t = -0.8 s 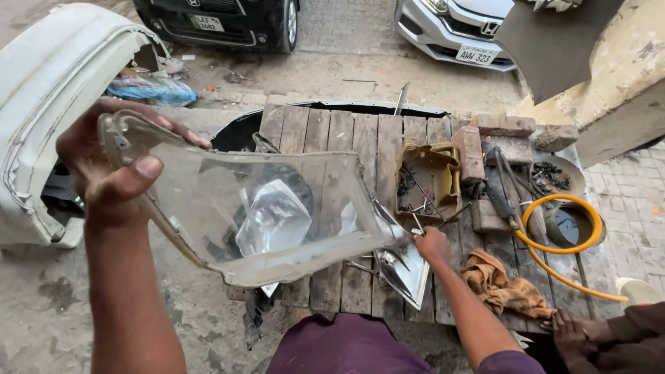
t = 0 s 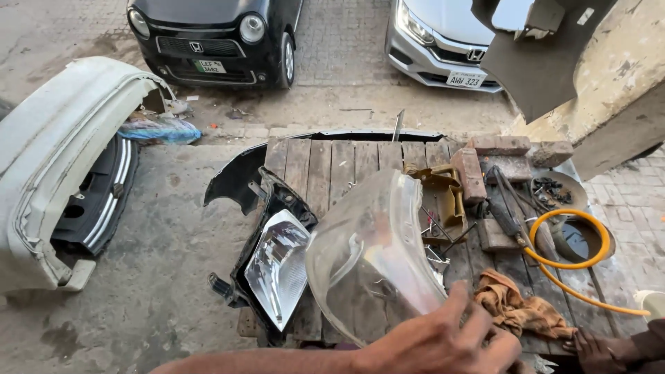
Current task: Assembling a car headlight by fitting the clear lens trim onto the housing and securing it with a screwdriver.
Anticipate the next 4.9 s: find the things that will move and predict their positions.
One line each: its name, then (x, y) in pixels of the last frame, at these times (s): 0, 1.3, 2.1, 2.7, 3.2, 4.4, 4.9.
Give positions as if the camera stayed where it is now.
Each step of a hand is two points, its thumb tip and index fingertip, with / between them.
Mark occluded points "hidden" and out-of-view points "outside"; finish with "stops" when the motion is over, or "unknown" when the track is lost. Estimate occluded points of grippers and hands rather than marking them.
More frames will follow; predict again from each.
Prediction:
clear headlight lens: (374, 260) (360, 222) (315, 183) (310, 180) (288, 189) (394, 253) (384, 272)
curved chrome trim strip: (349, 258) (349, 258) (349, 258) (357, 240) (346, 254) outside (175, 269)
red-handled screwdriver: hidden hidden (442, 226) (421, 220) (421, 220) hidden hidden
left hand: (495, 342)/(485, 345) (343, 350)/(359, 344) (242, 210)/(225, 193) (201, 221)/(194, 201) (153, 225)/(155, 201) (241, 182)/(247, 151) (235, 188)/(244, 150)
right hand: (395, 220)/(385, 220) (416, 157)/(416, 154) (439, 215)/(435, 220) (394, 220)/(395, 214) (366, 245)/(364, 248) (353, 192)/(345, 180) (363, 214)/(358, 202)

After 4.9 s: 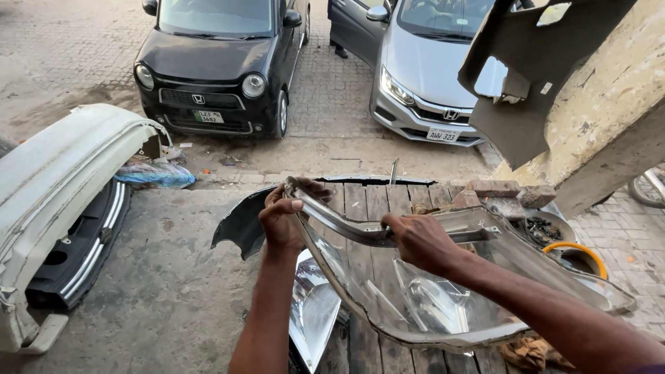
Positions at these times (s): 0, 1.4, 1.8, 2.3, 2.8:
clear headlight lens: (442, 280) (423, 275) (425, 265) (412, 275) (414, 278)
curved chrome trim strip: (372, 234) (387, 230) (388, 222) (397, 231) (409, 226)
left hand: (302, 209)/(309, 177) (302, 220)/(308, 192) (306, 214)/(309, 187) (306, 219)/(311, 194) (307, 218)/(317, 195)
right hand: (394, 241)/(390, 230) (392, 234)/(394, 236) (400, 231)/(399, 229) (474, 236)/(476, 216) (480, 236)/(483, 231)

